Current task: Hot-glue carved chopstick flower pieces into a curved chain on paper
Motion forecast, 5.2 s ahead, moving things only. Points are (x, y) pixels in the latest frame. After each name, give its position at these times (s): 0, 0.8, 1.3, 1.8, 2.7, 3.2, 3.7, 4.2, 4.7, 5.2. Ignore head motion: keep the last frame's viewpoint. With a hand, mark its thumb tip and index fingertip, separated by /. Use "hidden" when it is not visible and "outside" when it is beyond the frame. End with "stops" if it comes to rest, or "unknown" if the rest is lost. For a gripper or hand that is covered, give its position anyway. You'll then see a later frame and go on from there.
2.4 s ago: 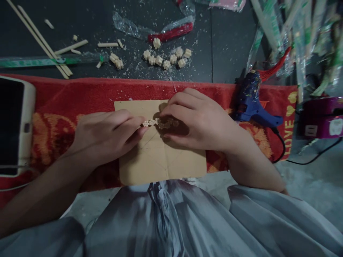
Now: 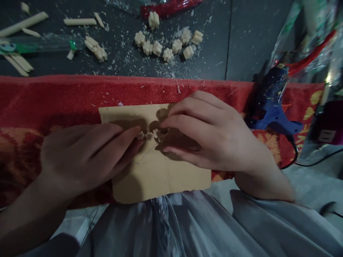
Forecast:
left hand: (119, 150)/(140, 133) (138, 137)/(138, 132) (138, 136)/(139, 127) unknown
right hand: (161, 142)/(160, 130) (155, 143)/(152, 131) (154, 140)/(152, 131) (154, 139)/(153, 131) (154, 140)/(153, 131) stops

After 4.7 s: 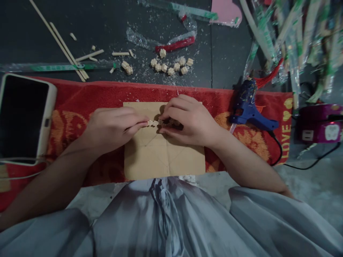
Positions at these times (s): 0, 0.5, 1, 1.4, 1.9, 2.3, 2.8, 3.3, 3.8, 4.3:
left hand: (144, 118)/(147, 121) (141, 118)/(147, 122) (141, 118)/(146, 122) (141, 119)/(145, 124) (142, 121)/(144, 124) (141, 124)/(148, 120) (143, 123)/(147, 121) (142, 126)/(146, 123) (143, 126)/(145, 124) (146, 125)/(149, 124)
right hand: (158, 129)/(158, 124) (159, 129)/(159, 124) (160, 130)/(159, 122) (165, 130)/(161, 119) (167, 126)/(163, 121) stops

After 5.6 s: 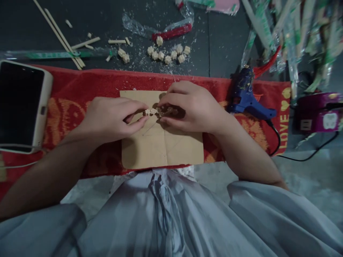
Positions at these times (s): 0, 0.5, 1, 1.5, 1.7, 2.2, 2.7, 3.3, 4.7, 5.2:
left hand: (142, 115)/(145, 108) (143, 112)/(145, 107) (144, 112)/(146, 110) (143, 113)/(144, 111) (143, 112)/(143, 110) (144, 112)/(142, 112) (138, 112)/(142, 107) (141, 114)/(146, 112) (143, 115)/(148, 117) (144, 116)/(148, 117)

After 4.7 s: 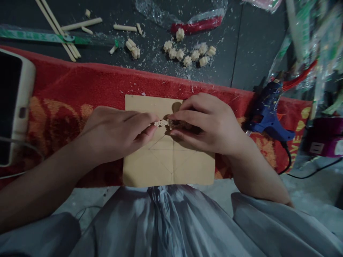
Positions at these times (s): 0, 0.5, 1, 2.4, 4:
left hand: (149, 122)/(153, 122) (150, 123)/(153, 123) (150, 123)/(154, 119) (144, 122)/(145, 122) (149, 122)/(147, 123)
right hand: (169, 130)/(165, 121) (169, 129)/(165, 121) (169, 129)/(170, 122) (180, 131)/(152, 116) (175, 126)/(174, 125)

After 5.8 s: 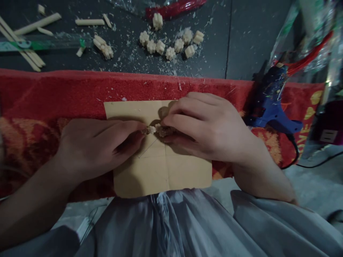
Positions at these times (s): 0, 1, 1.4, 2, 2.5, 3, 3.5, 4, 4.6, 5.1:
left hand: (139, 128)/(138, 129) (136, 127)/(141, 124) (136, 127)/(142, 124) (138, 127)/(143, 126) (136, 130)/(143, 131) (136, 130)/(144, 134) (136, 131)/(141, 134) (136, 129)/(140, 131) stops
right hand: (165, 129)/(164, 126) (164, 130)/(155, 125) (165, 129)/(154, 126) (165, 131)/(155, 126) (164, 135)/(157, 124) (167, 130)/(164, 127) (164, 131)/(163, 128) (166, 130)/(159, 126) stops

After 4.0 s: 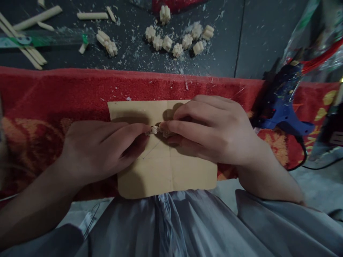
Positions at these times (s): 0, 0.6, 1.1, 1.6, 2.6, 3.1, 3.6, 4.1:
chain of carved wooden flower pieces: (163, 131) (162, 130) (162, 130) (161, 129) (159, 122) (158, 122) (160, 119) (159, 117)
blue hot glue gun: (282, 106) (282, 106) (282, 106) (282, 106) (282, 106) (282, 106) (266, 98) hidden
right hand: (171, 131)/(164, 126) (170, 132)/(163, 126) (170, 130)/(163, 127) (168, 131)/(159, 127) (162, 130)/(155, 114) (168, 122)/(163, 105) (280, 108)/(287, 84) unknown

